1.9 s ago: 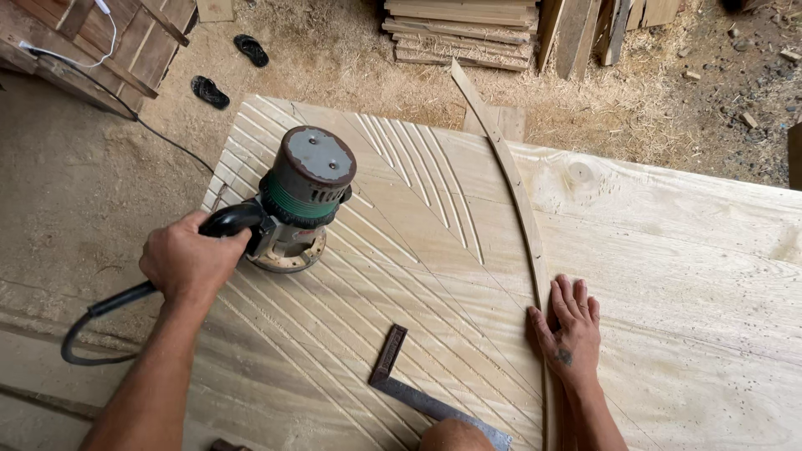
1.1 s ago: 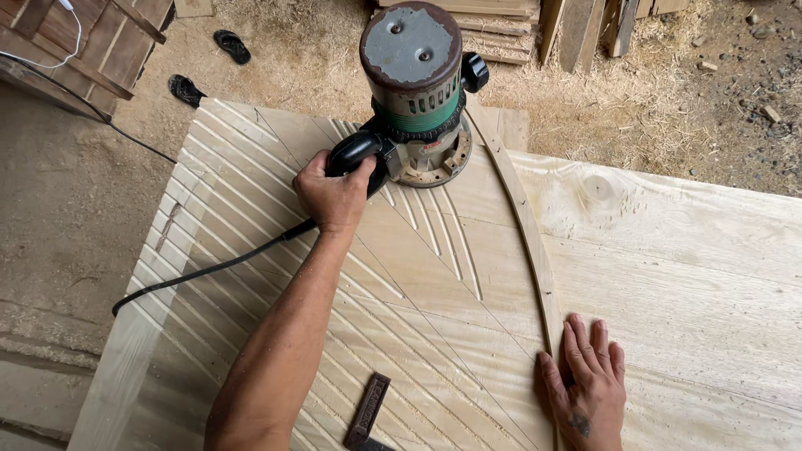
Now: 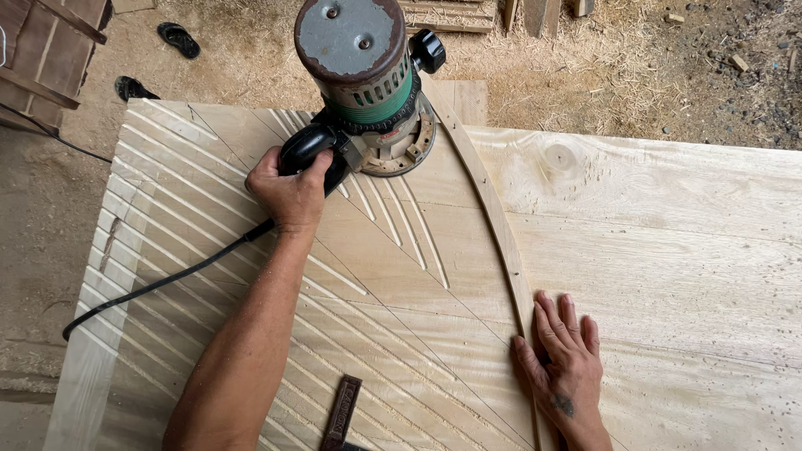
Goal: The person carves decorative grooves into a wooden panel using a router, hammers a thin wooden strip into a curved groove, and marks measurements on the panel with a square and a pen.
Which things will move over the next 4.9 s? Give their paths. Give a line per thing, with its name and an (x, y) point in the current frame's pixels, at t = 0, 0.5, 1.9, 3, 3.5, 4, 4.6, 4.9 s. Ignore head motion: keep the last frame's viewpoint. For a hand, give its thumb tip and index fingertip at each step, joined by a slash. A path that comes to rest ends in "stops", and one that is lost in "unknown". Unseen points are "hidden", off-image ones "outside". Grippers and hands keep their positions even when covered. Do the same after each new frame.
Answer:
green and grey electric router: (368, 96) (371, 101) (368, 100) (445, 219) (441, 219) (441, 216) (425, 218) (381, 108)
left hand: (322, 151)/(309, 155) (323, 152)/(309, 156) (322, 146)/(315, 146) (399, 280)/(386, 277) (400, 283)/(387, 276) (402, 286)/(389, 282) (383, 272)/(369, 268) (348, 170)/(334, 170)
right hand: (516, 338)/(536, 303) (517, 338)/(535, 304) (518, 335)/(536, 304) (532, 323)/(551, 288) (533, 324)/(552, 288) stops

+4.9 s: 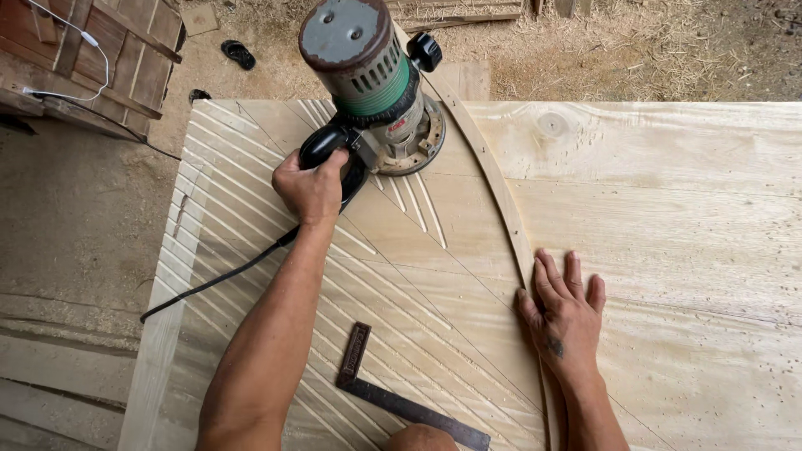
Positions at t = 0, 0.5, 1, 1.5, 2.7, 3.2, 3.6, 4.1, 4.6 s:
green and grey electric router: (375, 95) (376, 77) (376, 76) (374, 83) (372, 83) (360, 97) stops
claw hammer: hidden hidden hidden hidden hidden hidden outside (405, 122) (417, 112)
left hand: (341, 151)/(332, 153) (341, 125)/(333, 127) (345, 129)/(335, 132) (341, 132)/(332, 136) (344, 137)/(316, 120) (278, 377)/(266, 373) outside (433, 186)/(404, 140) (442, 172)/(420, 130)

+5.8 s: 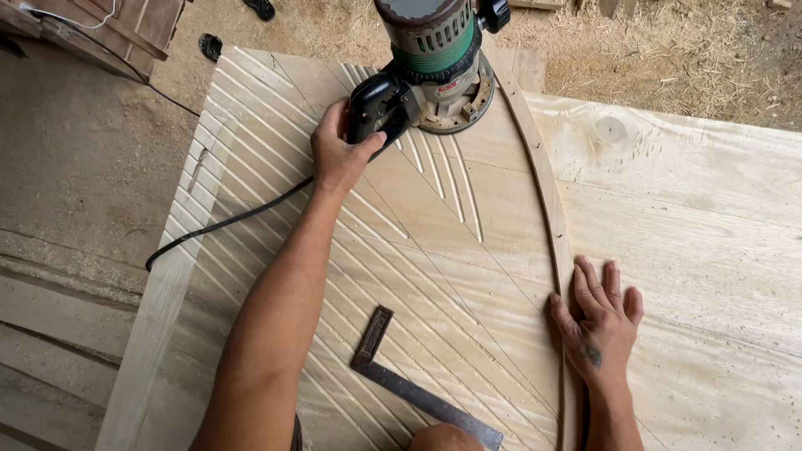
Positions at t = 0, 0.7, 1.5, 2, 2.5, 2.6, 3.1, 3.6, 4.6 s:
green and grey electric router: (435, 53) (488, 180) (501, 197) (497, 196) (380, 136) (331, 126) (325, 223) (308, 244) (308, 244)
claw hammer: hidden (278, 436) (278, 436) (278, 436) (278, 436) (278, 436) (278, 436) (286, 435) (580, 249)
left hand: (378, 138)/(349, 104) (420, 216)/(407, 213) (436, 235)/(422, 232) (437, 235)/(423, 233) (322, 166)/(296, 165) (292, 182)/(275, 183) (299, 312)/(292, 295) (333, 438)/(319, 425) (544, 293)/(533, 245)
right hand: (552, 299)/(575, 270) (546, 298)/(569, 268) (553, 299)/(578, 268) (556, 299)/(582, 268) stops

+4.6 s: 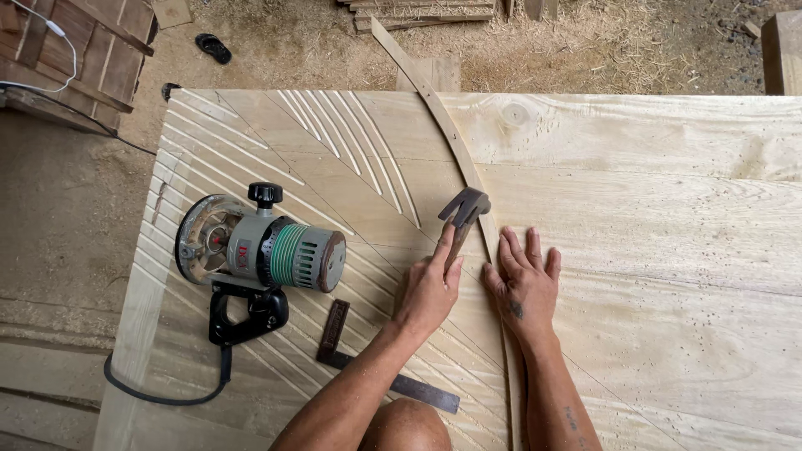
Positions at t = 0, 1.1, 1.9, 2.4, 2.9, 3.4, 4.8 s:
green and grey electric router: (262, 251) (262, 251) (262, 251) (262, 251) (287, 245) (319, 57) (343, 74)
claw hammer: (461, 219) (430, 132) (260, 440) (250, 447) (223, 369) stops
left hand: (461, 264)/(445, 225) (445, 183)/(424, 135) (286, 449)/(276, 426) (254, 412)/(241, 400) (274, 326)/(275, 291) (256, 106)/(244, 103) (279, 107)/(265, 102)
right hand: (485, 265)/(502, 236) (482, 268)/(501, 236) (489, 291)/(509, 283) (345, 240)/(358, 206) (249, 201)/(270, 182) (359, 15)/(371, 31) (374, 19)/(400, 42)

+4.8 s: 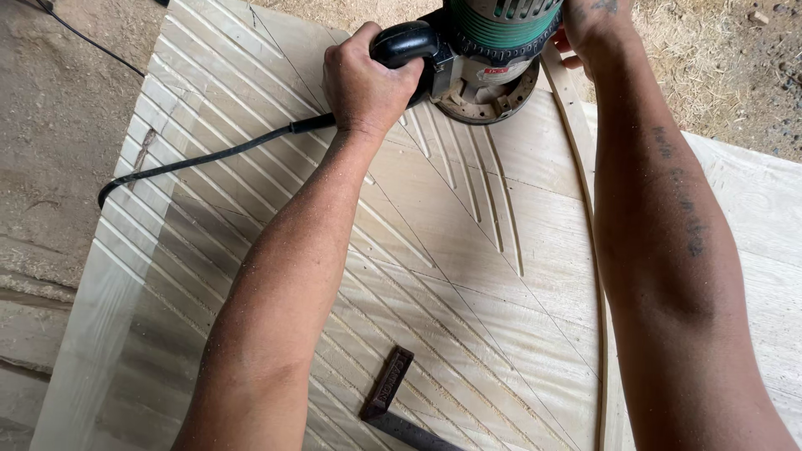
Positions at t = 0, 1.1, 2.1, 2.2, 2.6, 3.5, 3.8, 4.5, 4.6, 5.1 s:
green and grey electric router: (495, 35) (493, 47) (509, 76) (512, 74) (506, 90) (475, 99) (483, 99) (487, 95) (489, 100) (508, 92)
left hand: (413, 58)/(395, 47) (415, 77)/(399, 71) (436, 99)/(415, 97) (438, 99)/(415, 98) (439, 115)/(417, 102) (410, 133)/(405, 139) (419, 132)/(412, 129) (427, 124)/(411, 113) (430, 125)/(410, 121) (427, 109)/(400, 107)
right hand: outside/(555, 14) outside/(559, 13) (569, 39)/(564, 76) (567, 45)/(564, 77) (576, 61)/(575, 89) (576, 73)/(575, 86) (577, 78)/(580, 86) (574, 56)/(573, 64) (567, 62)/(569, 67) (559, 66)/(569, 80)

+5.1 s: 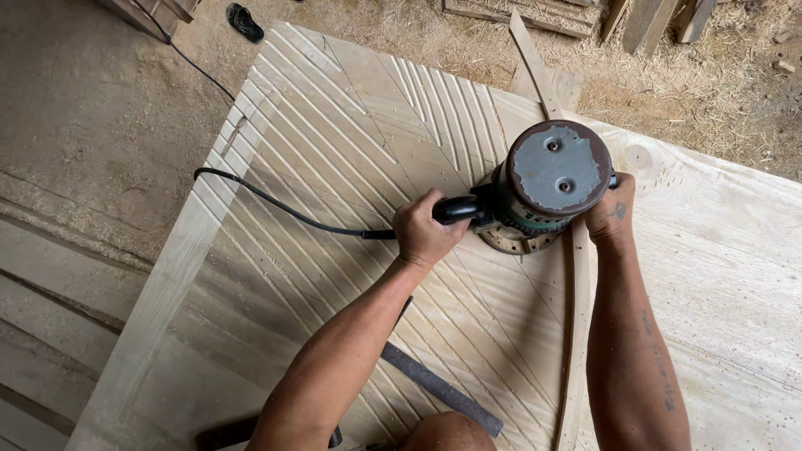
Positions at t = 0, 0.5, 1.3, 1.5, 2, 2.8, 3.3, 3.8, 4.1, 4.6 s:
green and grey electric router: (536, 194) (527, 177) (517, 161) (515, 157) (508, 150) (506, 181) (505, 149) (496, 234) (420, 260) (412, 262)
left hand: (468, 208)/(446, 204) (457, 202)/(434, 204) (452, 186)/(433, 183) (447, 180)/(430, 175) (443, 170)/(425, 157) (444, 200)/(431, 201) (447, 174)/(433, 171) (432, 263)/(425, 239) (362, 301)/(366, 271) (367, 315)/(363, 283)
right hand: (583, 171)/(591, 180) (579, 152)/(594, 154) (564, 135)/(586, 131) (560, 129)/(585, 125) (557, 115)/(554, 122) (558, 148)/(560, 156) (555, 120)/(574, 121) (538, 207)/(547, 200) (459, 238)/(476, 229) (438, 231)/(449, 221)

